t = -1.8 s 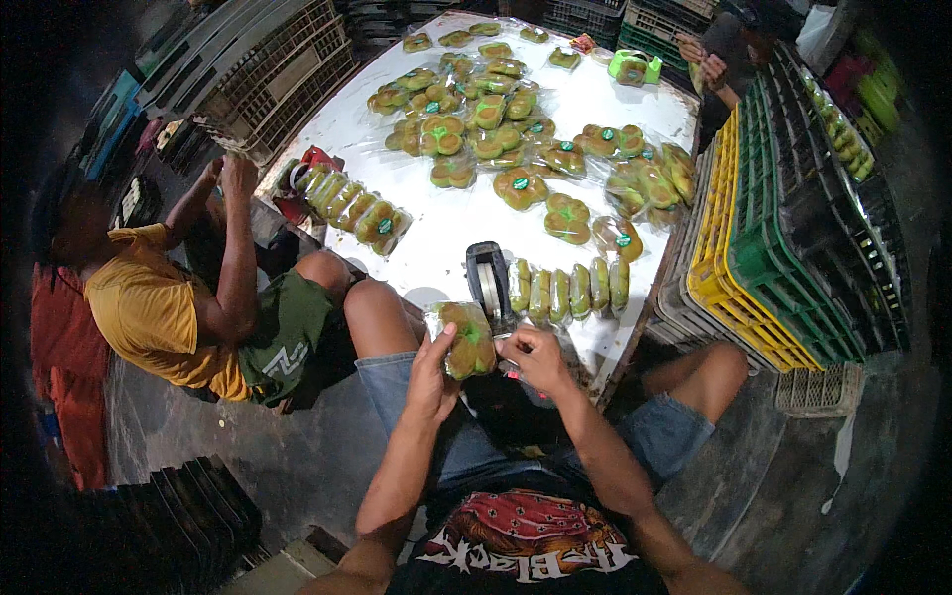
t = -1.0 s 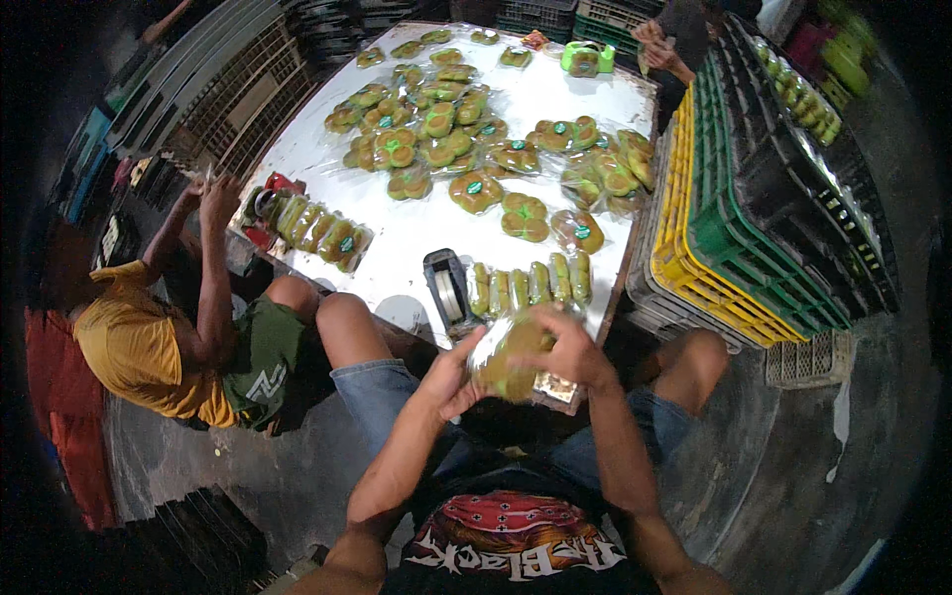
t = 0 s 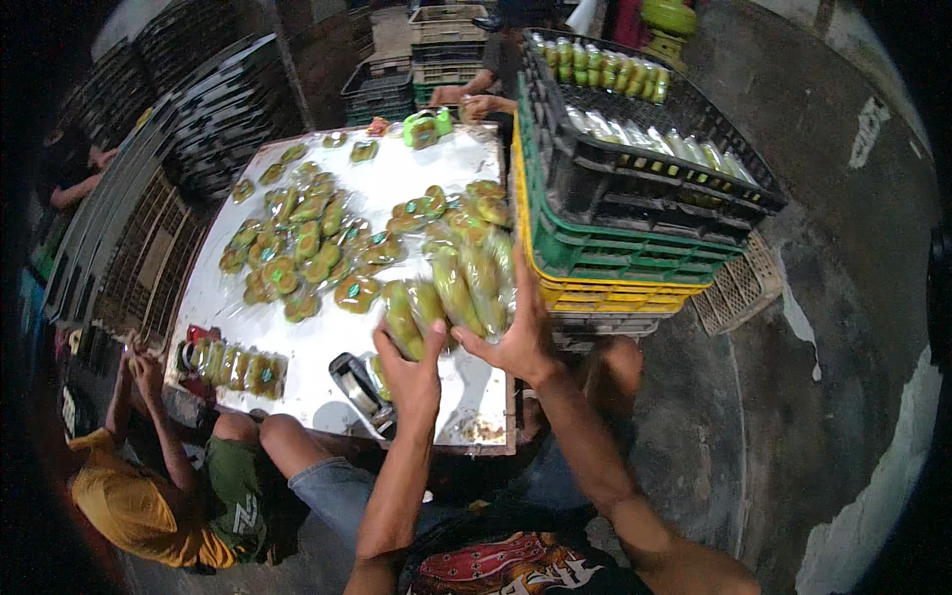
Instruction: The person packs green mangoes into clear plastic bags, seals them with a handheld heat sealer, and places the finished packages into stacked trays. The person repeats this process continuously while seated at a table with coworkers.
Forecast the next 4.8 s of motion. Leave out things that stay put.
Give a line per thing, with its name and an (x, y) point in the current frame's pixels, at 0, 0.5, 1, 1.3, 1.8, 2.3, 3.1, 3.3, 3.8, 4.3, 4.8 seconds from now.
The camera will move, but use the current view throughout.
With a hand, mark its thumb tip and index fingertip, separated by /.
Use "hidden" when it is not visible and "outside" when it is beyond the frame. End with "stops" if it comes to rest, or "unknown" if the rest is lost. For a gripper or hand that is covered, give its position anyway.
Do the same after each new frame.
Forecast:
bunch of sealed green packages: (451, 295) (629, 27) hidden hidden hidden hidden hidden hidden hidden hidden hidden
bunch of sealed green packages: (247, 370) (247, 370) (247, 370) (247, 370) (262, 370) (282, 343) (716, 81) (679, 123) (648, 125) (648, 125) hidden
left hand: (440, 323)/(395, 311) (625, 10)/(573, 3) (421, 193)/(405, 154) (237, 301)/(225, 301) (239, 357)/(224, 356) (270, 340)/(241, 328) (722, 77)/(701, 78) (687, 82)/(662, 66) (398, 354)/(388, 328) (386, 404)/(382, 391) (345, 445)/(348, 435)
right hand: (463, 331)/(525, 245) (642, 28)/(664, 13) (670, 38)/(668, 32) (482, 251)/(412, 204) (270, 375)/(288, 375) (295, 347)/(299, 341) (724, 61)/(740, 64) (688, 96)/(711, 118) (642, 104)/(651, 121) (576, 71)/(586, 87) (658, 110)/(677, 124)

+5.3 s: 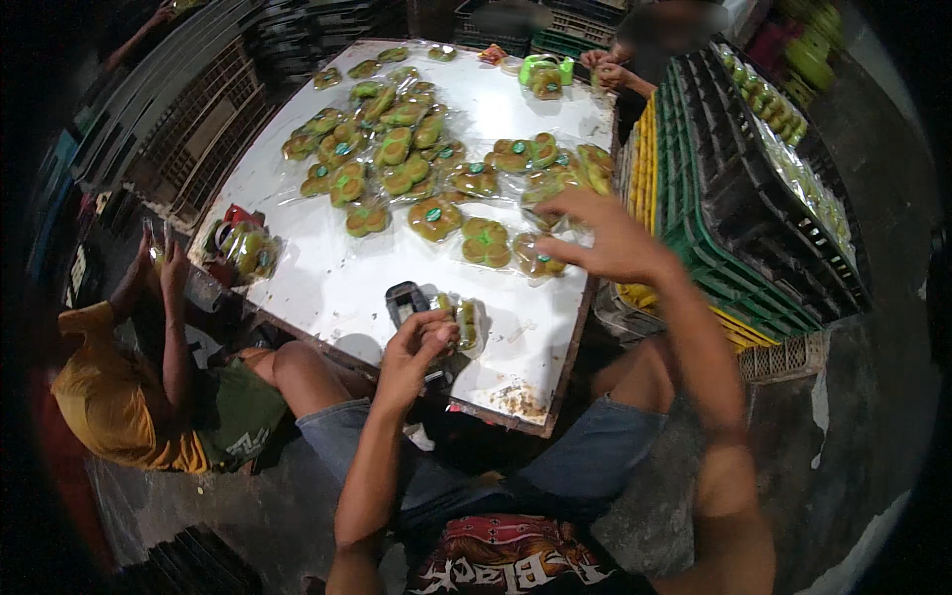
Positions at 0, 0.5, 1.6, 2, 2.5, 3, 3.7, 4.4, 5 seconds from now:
clear bag of brownish-green produce: (537, 256) (514, 292) (448, 359) (466, 401) (483, 449) (447, 406) (452, 408) (455, 433) (433, 411)
left hand: (441, 332)/(441, 317) (446, 331)/(444, 326) (401, 339)/(410, 329) (439, 363)/(443, 364) (438, 407)/(465, 390) (422, 371)/(447, 370) (442, 379)/(431, 352) (439, 385)/(440, 388) (413, 390)/(411, 393)
right hand: (561, 253)/(558, 216) (510, 321)/(538, 289) (482, 398)/(493, 377) (483, 400)/(478, 367) (470, 412)/(476, 401) (475, 371)/(473, 362) (472, 368)/(446, 363) (455, 384)/(463, 382) (444, 399)/(457, 399)

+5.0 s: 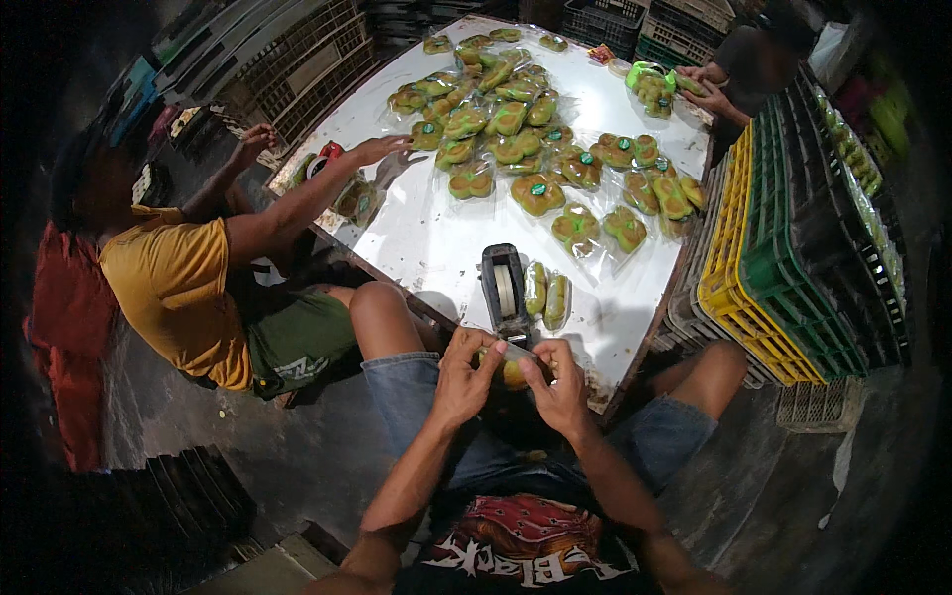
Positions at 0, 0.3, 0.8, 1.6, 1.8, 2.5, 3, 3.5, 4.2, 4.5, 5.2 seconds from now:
clear bag of brownish-green produce: (512, 372) (496, 387) (483, 354) (515, 372) (516, 370) (579, 295) stops
clear bag of green produce: (625, 228) (625, 228) (625, 228) (625, 228) (625, 228) (627, 249) (536, 369) (522, 369) (535, 367) (524, 396) (519, 388)
left hand: (501, 346)/(495, 349) (493, 356)/(486, 358) (473, 343)/(477, 329) (514, 369)/(524, 346) (486, 326)/(511, 333) (623, 234)/(617, 228) (545, 375)/(548, 354) (522, 347)/(534, 339) (534, 343)/(528, 309) (544, 364)/(536, 361) (519, 343)/(513, 353)
right hand: (527, 362)/(538, 366) (508, 380)/(509, 375) (515, 316)/(519, 331) (523, 364)/(541, 348) (523, 369)/(537, 323) (598, 296)/(647, 283) (548, 336)/(562, 333) (563, 323)/(560, 340) (554, 339)/(533, 331) (586, 333)/(572, 298) (531, 347)/(539, 345)

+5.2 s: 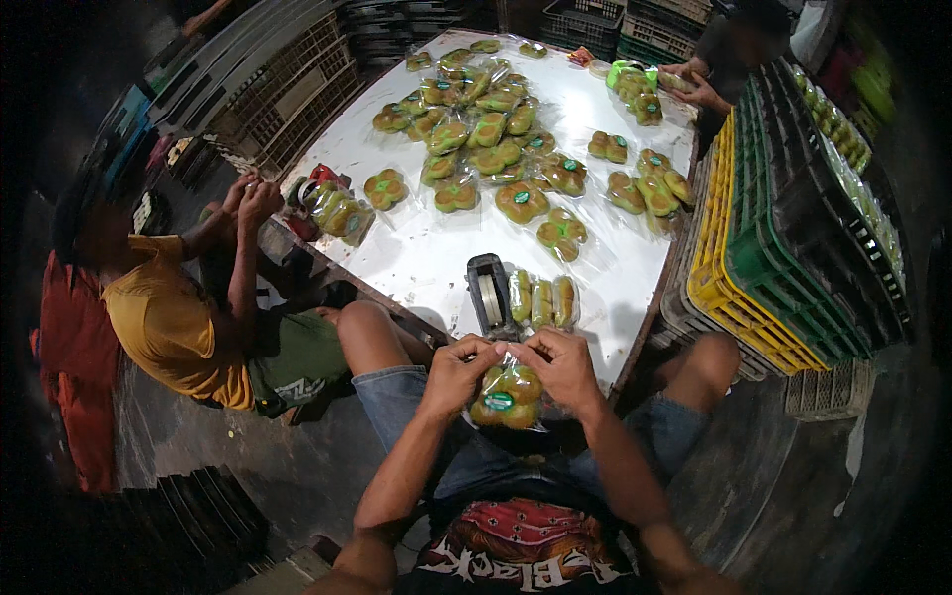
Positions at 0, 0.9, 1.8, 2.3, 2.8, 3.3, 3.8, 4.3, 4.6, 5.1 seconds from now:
clear bag of green produce: (507, 394) (508, 374) (523, 372) (497, 375) (480, 358) (466, 352) (513, 370) (508, 357) (494, 351) (493, 360)
left hand: (503, 349)/(499, 360) (493, 341)/(469, 315) (508, 356)/(508, 360) (481, 342)/(476, 350) (459, 345)/(477, 338) (473, 356)/(468, 329) (513, 369)/(517, 353) (515, 377)/(514, 345) (505, 371)/(499, 334) (509, 387)/(495, 340)
right hand: (515, 352)/(524, 351) (519, 348)/(511, 340) (526, 343)/(527, 338) (500, 358)/(512, 366) (496, 334)/(512, 332) (525, 360)/(541, 364) (525, 357)/(541, 340) (536, 348)/(545, 352) (564, 342)/(546, 353) (521, 360)/(509, 366)

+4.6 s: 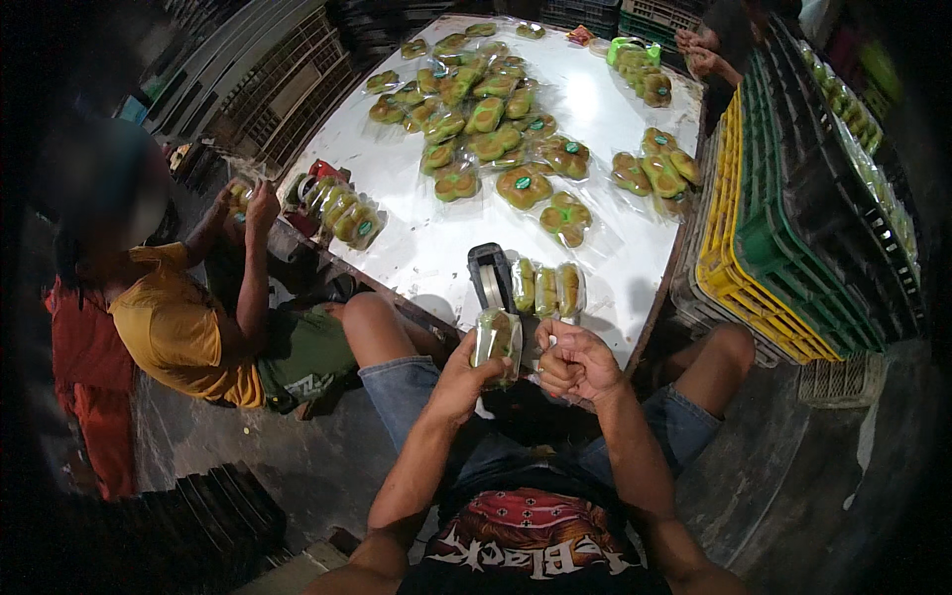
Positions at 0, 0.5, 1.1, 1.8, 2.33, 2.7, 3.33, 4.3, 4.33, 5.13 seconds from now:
clear bag of green produce: (495, 344) (496, 352) (453, 348) (477, 346) (512, 371) (608, 269) (593, 284) stops
left hand: (507, 363)/(501, 326) (512, 379)/(498, 331) (465, 360)/(455, 325) (490, 364)/(479, 326) (483, 338)/(513, 346) (485, 322)/(502, 319) (536, 338)/(544, 347) (558, 378)/(551, 375) (558, 381)/(553, 376) (561, 412)/(548, 406)
right hand: (565, 335)/(547, 346) (521, 354)/(509, 360) (523, 358)/(535, 350) (529, 350)/(542, 344) (516, 375)/(541, 330) (599, 290)/(628, 283) (556, 368)/(552, 348) (644, 293)/(633, 292) (645, 294)/(633, 294) (630, 296)/(617, 302)

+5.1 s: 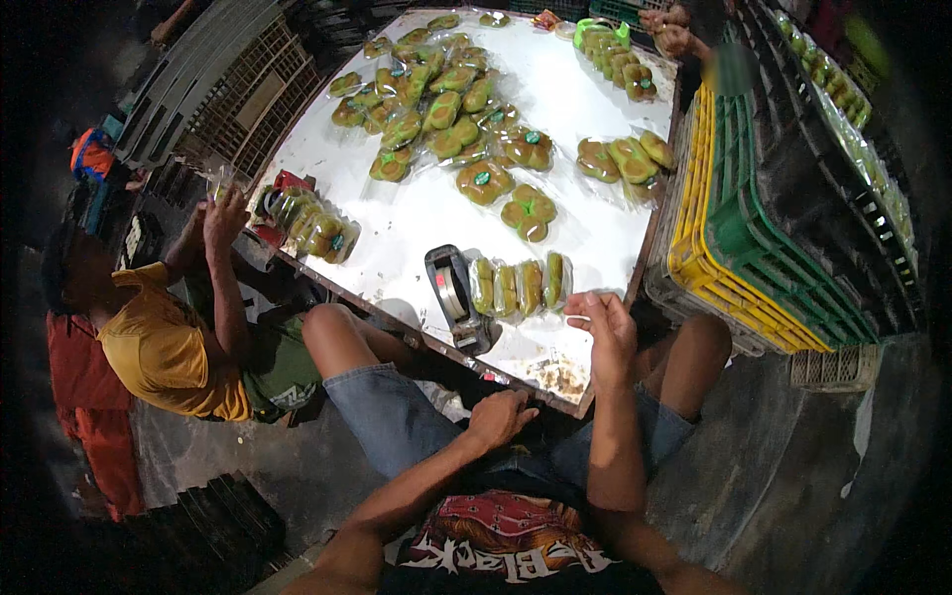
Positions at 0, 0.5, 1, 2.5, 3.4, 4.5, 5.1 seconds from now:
clear bag of green produce: (528, 211) (528, 211) (536, 212) (456, 354) (466, 389) (472, 410) (460, 388)
left hand: (533, 412)/(521, 406) (523, 419)/(517, 401) (524, 414)/(516, 387) (416, 311)/(433, 319) (450, 349)/(483, 335) (475, 353)/(475, 358) (461, 347)/(467, 354)
right hand: (592, 294)/(580, 300) (587, 277)/(581, 282) (563, 204)/(564, 218) (509, 357)/(506, 328) (497, 349)/(512, 307) (488, 349)/(499, 352) (477, 350)/(493, 357)

